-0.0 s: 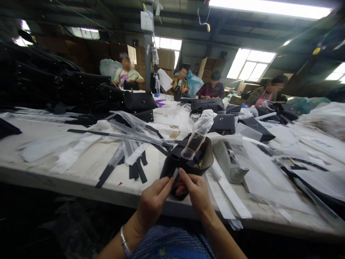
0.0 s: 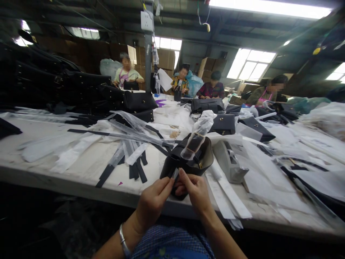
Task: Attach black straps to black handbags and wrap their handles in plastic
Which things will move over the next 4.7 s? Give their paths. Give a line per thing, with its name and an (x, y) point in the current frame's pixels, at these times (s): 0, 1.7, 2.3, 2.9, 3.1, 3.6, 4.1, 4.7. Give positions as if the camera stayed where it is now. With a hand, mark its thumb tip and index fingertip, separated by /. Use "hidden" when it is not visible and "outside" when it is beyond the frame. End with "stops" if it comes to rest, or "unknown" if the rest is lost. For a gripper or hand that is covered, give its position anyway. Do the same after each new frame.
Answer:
black handbag with plastic-wrapped handle: (187, 162) hidden (185, 171) (188, 169) (187, 168) (186, 166) (186, 165) (184, 163)
translucent plastic wrap strip: (174, 178) hidden (167, 191) (175, 184) (175, 184) (172, 189) (174, 186) (175, 187)
right hand: (158, 174)/(155, 190) (223, 158)/(220, 161) (226, 176)/(226, 181) (222, 179)/(225, 185) (207, 187)/(205, 188) (152, 186)/(155, 197) (154, 192)/(151, 196) (151, 191)/(147, 191)

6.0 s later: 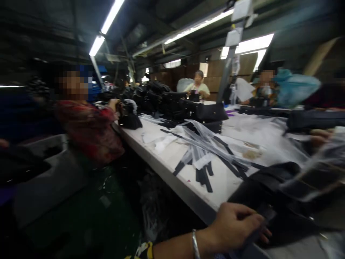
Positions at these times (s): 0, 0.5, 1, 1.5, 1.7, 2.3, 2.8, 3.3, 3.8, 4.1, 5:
black handbag with plastic-wrapped handle: (280, 201) (337, 182) (312, 207) (310, 203) (333, 212) (342, 216) (342, 222) outside outside outside outside
translucent plastic wrap strip: hidden hidden hidden hidden (245, 190) (255, 207) (268, 223) (275, 234) (260, 252) outside (312, 256)
left hand: (248, 223)/(253, 237) (212, 178)/(208, 163) (252, 226)/(248, 219) (238, 211)/(240, 223) (206, 172)/(206, 172) (198, 190)/(197, 191) (224, 208)/(222, 205) (228, 209)/(225, 201) (217, 235)/(212, 213) (223, 238)/(215, 210) (261, 222)/(248, 208)

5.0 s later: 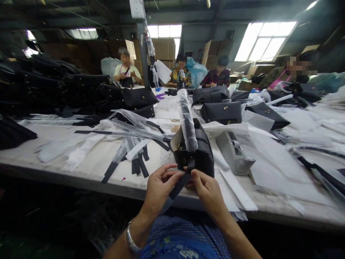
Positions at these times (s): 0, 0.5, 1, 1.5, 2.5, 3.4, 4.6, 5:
black handbag with plastic-wrapped handle: (192, 151) (194, 146) (190, 147) (185, 145) (186, 147) (193, 158) (194, 156) (194, 155)
translucent plastic wrap strip: (172, 189) (191, 182) (177, 176) (171, 180) (172, 184) (187, 173) (186, 175) (186, 177)
left hand: (161, 176)/(156, 169) (167, 164)/(162, 158) (159, 174)/(157, 171) (154, 171)/(154, 170) (148, 190)/(152, 183) (163, 179)/(157, 175) (164, 184)/(160, 181) (161, 182)/(162, 182)
right hand: (170, 175)/(162, 176) (171, 168)/(169, 174) (164, 168)/(159, 174) (159, 163)/(158, 175) (160, 163)/(162, 179) (225, 149)/(226, 155) (184, 181)/(180, 188) (164, 177)/(165, 188)

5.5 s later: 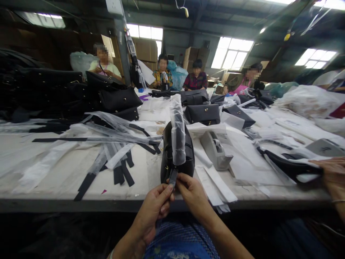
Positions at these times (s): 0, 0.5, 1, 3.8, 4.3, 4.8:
black handbag with plastic-wrapped handle: (178, 155) (178, 153) (178, 152) (247, 110) stops
black handbag with gold clasp: (123, 114) (123, 114) (123, 114) (123, 114) (123, 104) (128, 51)
left hand: (153, 188)/(151, 201) (153, 190)/(152, 204) (152, 188)/(153, 191) unknown
right hand: (154, 183)/(148, 184) (151, 188)/(144, 185) (144, 182)/(140, 184) (184, 130)/(180, 131) (195, 125)/(194, 125) unknown

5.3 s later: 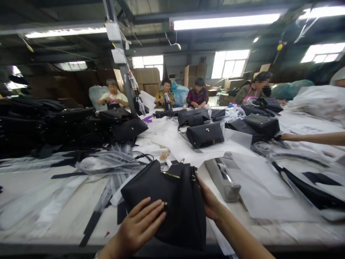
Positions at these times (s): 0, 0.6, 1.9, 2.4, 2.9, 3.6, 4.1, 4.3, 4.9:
black handbag with gold clasp: (167, 203) (166, 209) stops
black strap in plastic sleeve: hidden hidden (108, 165) (111, 159) (113, 143) (129, 195) (113, 191) (116, 185) hidden
right hand: (173, 179)/(159, 187) (167, 194)/(161, 182) (173, 208)/(169, 189) unknown

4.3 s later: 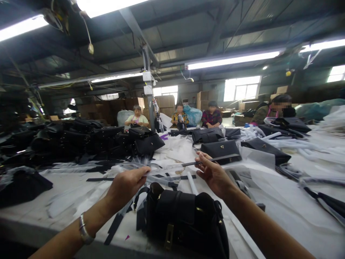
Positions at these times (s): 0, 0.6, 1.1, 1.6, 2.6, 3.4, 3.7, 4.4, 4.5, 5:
black handbag with gold clasp: (184, 223) (184, 223) (184, 223) (184, 223) (184, 223) (184, 223) (190, 236) (180, 237) (181, 237) (177, 233)
black strap in plastic sleeve: (148, 171) (92, 100) (114, 181) (135, 198) (146, 197) (160, 213) (176, 219) (178, 219) (179, 219) (195, 220)
left hand: (123, 181)/(128, 175) (81, 95)/(88, 97) (92, 176)/(95, 173) (150, 202)/(157, 192) (144, 213)/(157, 216) (190, 222)/(193, 229) (193, 198)/(184, 211) (201, 207)/(181, 221) (199, 209)/(180, 216) (192, 208)/(181, 208)
right hand: (180, 158)/(179, 156) (100, 200)/(94, 196) (175, 214)/(171, 221) (181, 217)/(177, 223) (215, 235)/(209, 224) (203, 219)/(196, 215) (205, 214)/(200, 200) (195, 217)/(195, 208) (194, 217)/(194, 208) (190, 219)/(192, 207)

